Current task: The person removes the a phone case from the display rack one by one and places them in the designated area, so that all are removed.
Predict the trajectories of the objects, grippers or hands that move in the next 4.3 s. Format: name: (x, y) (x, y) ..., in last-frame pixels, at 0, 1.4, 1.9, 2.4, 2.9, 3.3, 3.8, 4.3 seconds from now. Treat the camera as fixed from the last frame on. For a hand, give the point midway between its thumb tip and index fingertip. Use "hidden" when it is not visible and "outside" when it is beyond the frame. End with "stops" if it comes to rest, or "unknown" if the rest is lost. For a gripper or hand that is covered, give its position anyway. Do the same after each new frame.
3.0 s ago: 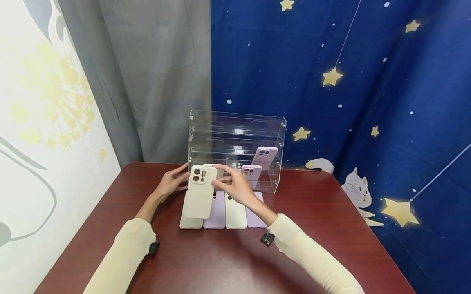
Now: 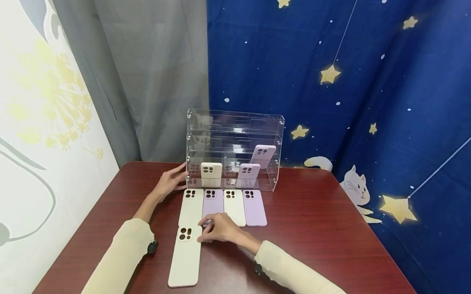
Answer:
right hand: (193, 234) (204, 222) (213, 211) (222, 199) (231, 186) (242, 177) (257, 168) (268, 162)

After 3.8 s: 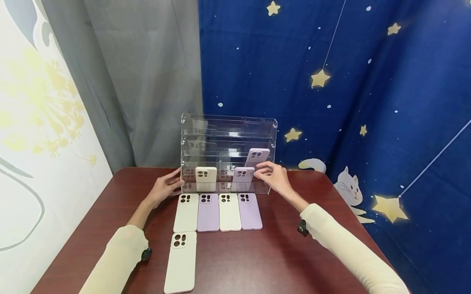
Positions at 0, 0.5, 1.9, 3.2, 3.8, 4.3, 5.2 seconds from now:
lavender phone case: (256, 160) (256, 160) (253, 150) (230, 159) (218, 191) (213, 213) (210, 242)
right hand: (252, 171) (262, 164) (261, 146) (241, 152) (226, 178) (219, 197) (215, 219)

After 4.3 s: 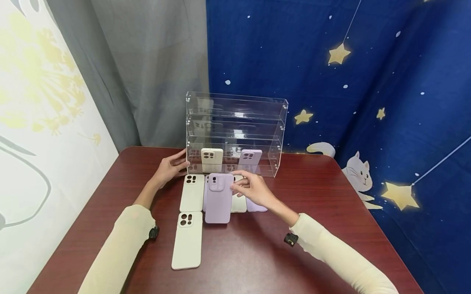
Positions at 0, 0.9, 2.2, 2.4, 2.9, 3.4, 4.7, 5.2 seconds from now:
lavender phone case: (219, 198) (216, 226) (215, 239) stops
right hand: (226, 182) (221, 203) (219, 218) (219, 218) (218, 204) (221, 185) (216, 154) (217, 153)

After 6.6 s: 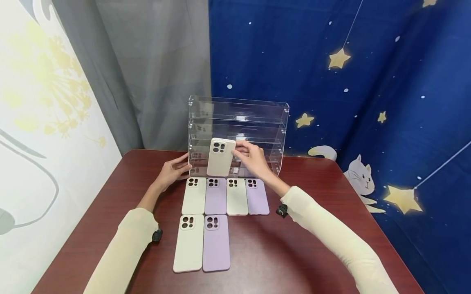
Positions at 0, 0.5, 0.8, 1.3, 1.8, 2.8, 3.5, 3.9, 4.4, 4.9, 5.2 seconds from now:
cream phone case: (220, 158) (226, 168) (229, 176) (234, 191) (238, 204) (242, 232) (242, 238) (242, 240) stops
right hand: (228, 148) (232, 155) (235, 159) (239, 172) (242, 185) (243, 211) (242, 218) (243, 220) (244, 222) (245, 212) (251, 195)

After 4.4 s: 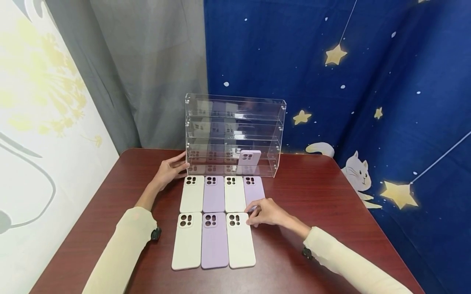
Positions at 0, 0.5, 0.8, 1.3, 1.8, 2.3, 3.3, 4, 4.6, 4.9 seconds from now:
lavender phone case: (249, 162) (249, 162) (249, 162) (249, 162) (249, 162) (248, 161) (250, 157) (253, 158) (257, 184) (259, 194)
right hand: (242, 220) (243, 209) (248, 193) (255, 174) (254, 160) (253, 156) (256, 154) (263, 153) (264, 172) (265, 181)

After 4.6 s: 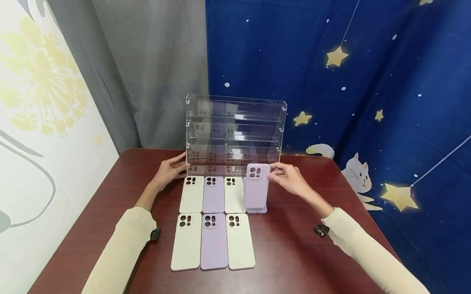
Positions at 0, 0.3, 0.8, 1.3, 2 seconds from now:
lavender phone case: (257, 185) (259, 195) (263, 207) (263, 221) (264, 234)
right hand: (264, 173) (265, 182) (267, 190) (266, 201) (264, 214)

